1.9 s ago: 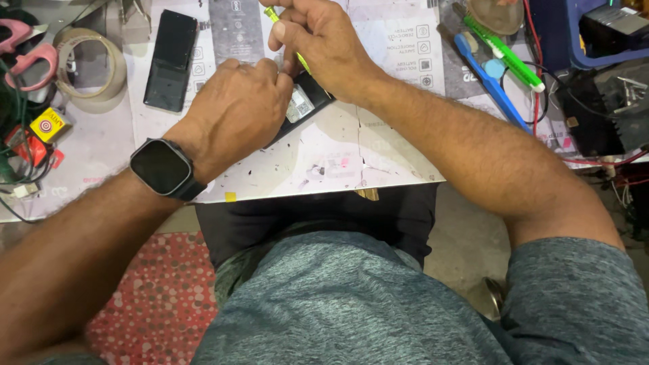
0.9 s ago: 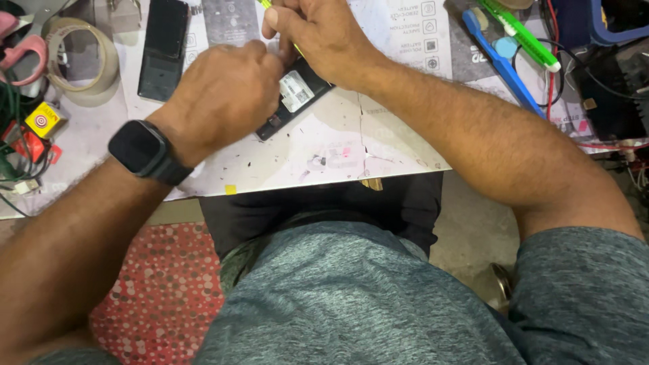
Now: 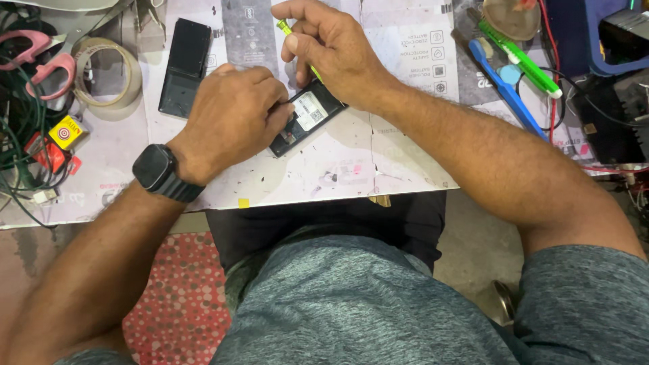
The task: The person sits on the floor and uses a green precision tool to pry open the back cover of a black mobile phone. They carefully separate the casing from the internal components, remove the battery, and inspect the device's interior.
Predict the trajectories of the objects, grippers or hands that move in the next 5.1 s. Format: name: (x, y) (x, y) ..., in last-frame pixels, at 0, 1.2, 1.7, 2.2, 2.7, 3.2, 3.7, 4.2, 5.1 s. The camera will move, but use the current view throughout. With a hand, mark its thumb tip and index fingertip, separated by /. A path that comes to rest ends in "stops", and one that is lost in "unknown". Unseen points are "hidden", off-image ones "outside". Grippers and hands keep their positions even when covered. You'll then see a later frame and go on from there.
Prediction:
yellow-green precision screwdriver: (308, 64) (309, 67) (311, 68) (311, 69) (313, 71) (313, 72) (313, 73) (312, 76) (317, 53)
left hand: (289, 106)/(277, 105) (288, 105)/(284, 103) (284, 98)/(282, 94) (290, 99)/(283, 99) (289, 100)/(285, 94) (286, 98)/(283, 93) (287, 100)/(286, 89) (284, 104)/(287, 92) (291, 164)/(271, 115)
right hand: (291, 38)/(275, 13) (296, 42)/(282, 30) (292, 44)/(294, 56) (292, 44)/(291, 57) (293, 48)/(293, 62) (294, 47)/(292, 62) (295, 50)/(292, 64) (294, 52)/(290, 67) (309, 39)/(306, 33)

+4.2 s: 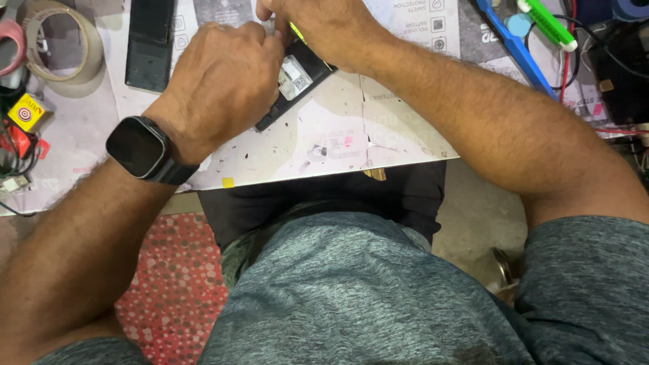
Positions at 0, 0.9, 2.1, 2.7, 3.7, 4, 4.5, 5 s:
yellow-green precision screwdriver: (293, 26) outside (298, 47) (270, 64) (267, 66) (272, 66) stops
left hand: (262, 62)/(265, 47) (275, 132)/(248, 75) (270, 124)/(252, 75) (271, 126)/(254, 73) (273, 126)/(258, 77) stops
right hand: outside/(267, 15) outside (313, 56)/(312, 1) (281, 84)/(251, 45) (277, 96)/(266, 62) (282, 75)/(270, 50) (279, 74)/(267, 52) (286, 88)/(276, 53)

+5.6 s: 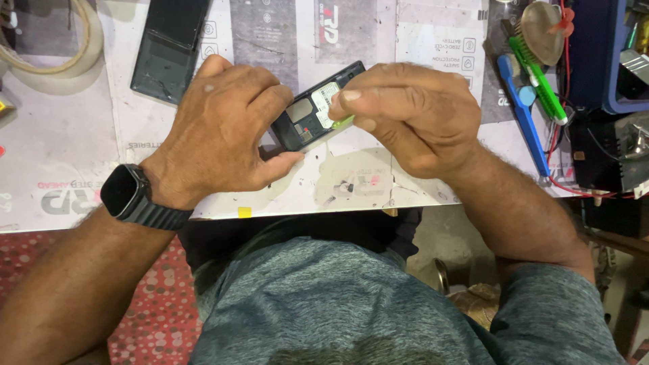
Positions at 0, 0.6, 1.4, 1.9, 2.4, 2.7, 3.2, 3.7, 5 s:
yellow-green precision screwdriver: (342, 122) (344, 122) (342, 126) (343, 123) (343, 124) (344, 123) (342, 126) (337, 130) (358, 103)
right hand: (348, 121)/(344, 100) (352, 117)/(351, 99) (355, 141)/(356, 120) (358, 130)/(354, 112) (349, 133)/(348, 108) (347, 134)/(353, 107) (350, 143)/(350, 113) (348, 141)/(348, 120) (373, 92)/(378, 60)

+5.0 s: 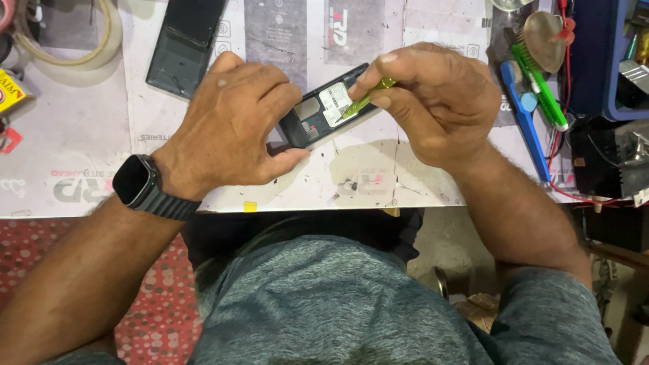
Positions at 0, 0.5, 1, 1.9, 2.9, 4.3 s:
yellow-green precision screwdriver: (363, 101) (355, 103) (356, 103) (360, 104) (356, 104) (290, 109)
left hand: (300, 157)/(296, 102) (300, 157)/(295, 99) (299, 155)/(294, 99) (300, 157)/(295, 100) (309, 178)/(281, 92) (312, 159)/(283, 107)
right hand: (378, 91)/(383, 60) (366, 97)/(371, 64) (365, 99)/(370, 66) (371, 96)/(377, 63) (368, 96)/(394, 62) (297, 133)/(300, 100)

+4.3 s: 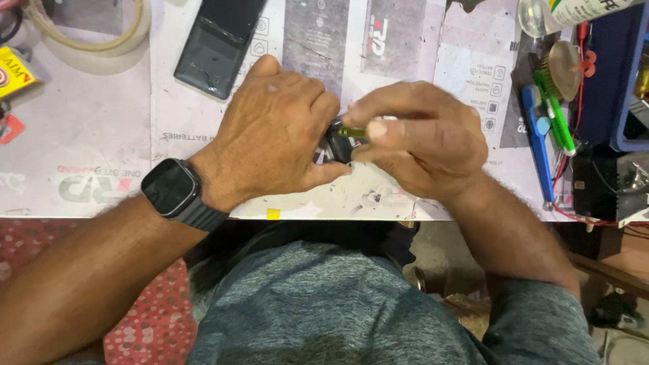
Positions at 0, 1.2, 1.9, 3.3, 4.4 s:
yellow-green precision screwdriver: (356, 132) (396, 143) (369, 164) stops
left hand: (344, 175)/(322, 120) (336, 168)/(330, 114) (338, 170)/(325, 113) (332, 132)/(321, 124) (332, 132)/(323, 123)
right hand: (355, 154)/(374, 126) (386, 158)/(412, 114) (369, 207)/(378, 172) (369, 201)/(380, 175) (369, 184)/(373, 171)

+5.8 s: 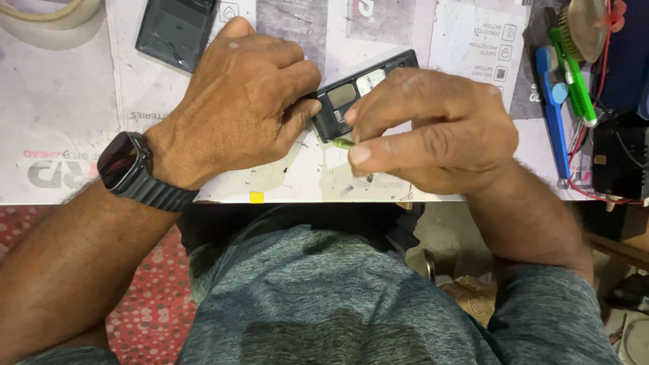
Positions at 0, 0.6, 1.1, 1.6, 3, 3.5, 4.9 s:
yellow-green precision screwdriver: (345, 145) (339, 144) hidden hidden (334, 145) hidden (330, 148)
left hand: (316, 106)/(304, 97) (315, 106)/(301, 95) (314, 107)/(300, 94) (312, 107)/(294, 97) (309, 109)/(291, 97) (308, 107)/(290, 98) (308, 108)/(296, 94)
right hand: (353, 166)/(355, 151) (352, 174)/(348, 166) (352, 163)/(344, 160) (357, 149)/(351, 147) (349, 172)/(344, 160) (347, 148)/(336, 138) (342, 160)/(340, 156)

